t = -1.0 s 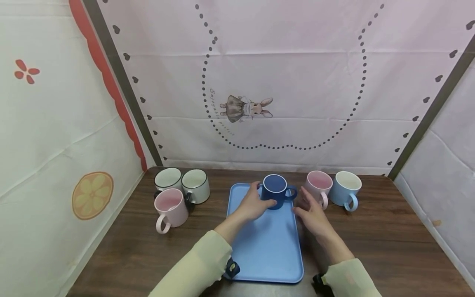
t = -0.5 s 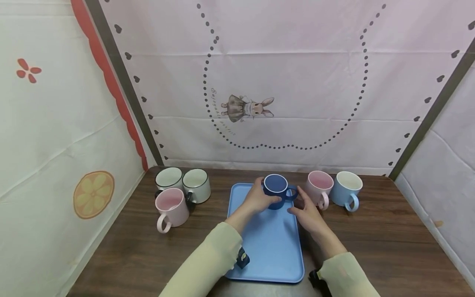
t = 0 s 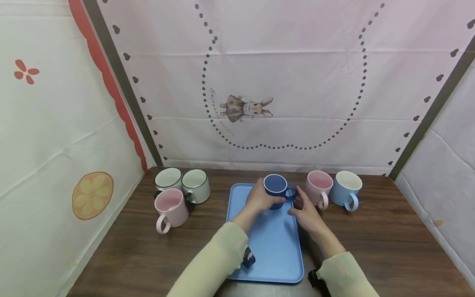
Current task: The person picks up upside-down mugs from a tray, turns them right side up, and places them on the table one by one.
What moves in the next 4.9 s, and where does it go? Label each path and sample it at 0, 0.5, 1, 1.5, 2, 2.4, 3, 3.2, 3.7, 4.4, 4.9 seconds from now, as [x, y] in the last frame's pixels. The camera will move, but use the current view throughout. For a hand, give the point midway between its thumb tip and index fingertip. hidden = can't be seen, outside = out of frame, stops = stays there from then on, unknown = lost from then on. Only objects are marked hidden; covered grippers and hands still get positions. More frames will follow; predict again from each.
dark blue mug: [275, 191] [276, 192] [274, 192] [272, 199] [270, 211] [268, 218] [267, 222] [267, 222] [271, 218] [274, 221] [274, 217]
left hand: [265, 188] [265, 189] [263, 190] [262, 198] [261, 208] [259, 216] [259, 218] [260, 218] [263, 218] stops

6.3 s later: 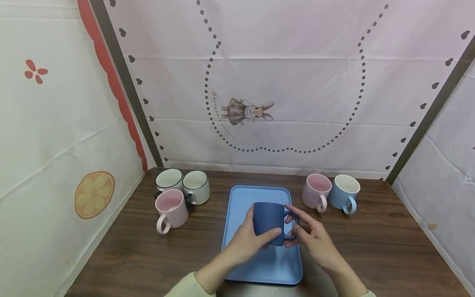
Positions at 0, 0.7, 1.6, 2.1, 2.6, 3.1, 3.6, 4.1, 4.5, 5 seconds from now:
dark blue mug: [269, 224] [266, 226] [266, 221] [267, 225] [269, 229] [287, 227] [316, 223] [340, 225] [343, 221] [340, 217]
left hand: [258, 213] [259, 219] [258, 220] [258, 225] [256, 228] [236, 237] [230, 244] unknown
right hand: [278, 214] [277, 217] [278, 221] [276, 227] [278, 231] [296, 230] [324, 228] [344, 233] [342, 230] [336, 226]

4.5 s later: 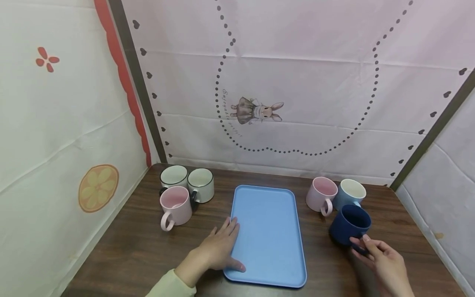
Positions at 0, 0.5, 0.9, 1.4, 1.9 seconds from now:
right hand: [347, 234] [342, 231] [338, 230] [338, 228] [349, 237]

